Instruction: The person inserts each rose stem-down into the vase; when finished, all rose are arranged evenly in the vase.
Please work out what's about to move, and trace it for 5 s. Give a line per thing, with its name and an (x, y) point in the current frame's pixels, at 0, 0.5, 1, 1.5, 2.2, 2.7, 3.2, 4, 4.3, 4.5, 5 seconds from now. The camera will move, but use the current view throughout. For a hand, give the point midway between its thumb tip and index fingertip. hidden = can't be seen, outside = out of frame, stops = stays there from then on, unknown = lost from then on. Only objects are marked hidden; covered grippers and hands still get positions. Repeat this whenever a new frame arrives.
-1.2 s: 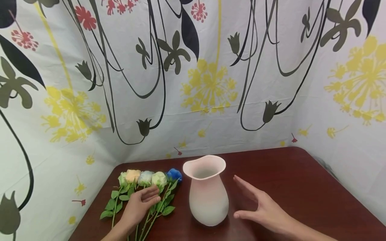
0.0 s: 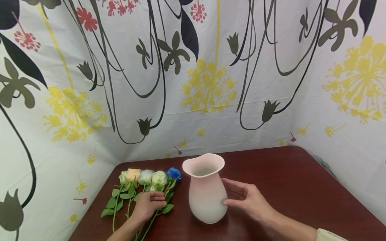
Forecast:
blue rose: (174, 174) (174, 174) (174, 175) (178, 174) (167, 146) (133, 120) (95, 101) (101, 88) (122, 85) (142, 86) (192, 99)
left hand: (168, 199) (168, 199) (167, 201) (169, 200) (162, 180) (143, 155) (128, 133) (145, 122) (159, 126) (172, 131) (197, 147)

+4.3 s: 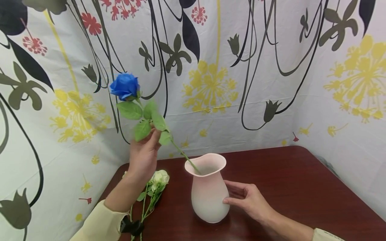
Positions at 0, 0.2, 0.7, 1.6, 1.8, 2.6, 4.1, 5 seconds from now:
blue rose: (125, 87) (144, 88) (193, 100) (226, 132) (223, 137) (227, 139) stops
left hand: (162, 127) (174, 131) (199, 146) (213, 159) (206, 157) (180, 146) (150, 180) (157, 192)

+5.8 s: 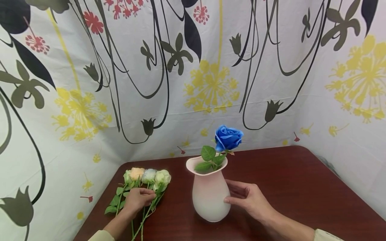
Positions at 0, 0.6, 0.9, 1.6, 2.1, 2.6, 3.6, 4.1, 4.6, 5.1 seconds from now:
cream yellow rose: (163, 177) (162, 170) (159, 158) (122, 112) (98, 93) (99, 87) (207, 126) (191, 146) (219, 154) (217, 150)
left hand: (158, 195) (155, 187) (152, 177) (133, 140) (124, 119) (132, 113) (200, 154) (196, 159) (212, 167) (212, 166)

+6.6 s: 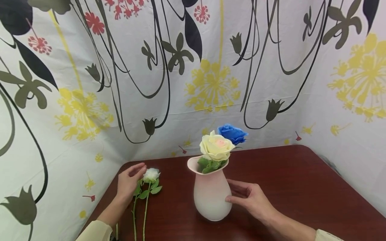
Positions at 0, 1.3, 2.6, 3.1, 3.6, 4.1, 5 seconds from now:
bluish white rose: (151, 175) (151, 175) (148, 161) (132, 136) (103, 117) (81, 100) (164, 102)
left hand: (149, 166) (152, 187) (149, 174) (135, 155) (124, 131) (110, 109) (175, 126)

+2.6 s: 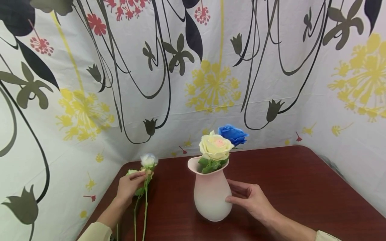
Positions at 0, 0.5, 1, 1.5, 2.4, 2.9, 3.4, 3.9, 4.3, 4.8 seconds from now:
bluish white rose: (149, 161) (133, 136) (105, 117) (83, 100) (165, 102) (199, 115) (207, 127) stops
left hand: (149, 175) (136, 155) (125, 131) (112, 110) (176, 126) (200, 138) (201, 149) (175, 148) (157, 149) (141, 157)

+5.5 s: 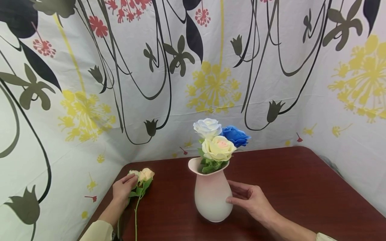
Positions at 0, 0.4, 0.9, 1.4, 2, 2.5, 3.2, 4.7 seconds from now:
peach rose: (147, 175) (147, 175) (146, 176) (148, 173) (141, 150) (126, 129) (104, 94) (196, 167)
left hand: (139, 176) (143, 184) (145, 188) (146, 186) (142, 164) (135, 144) (128, 112) (173, 151)

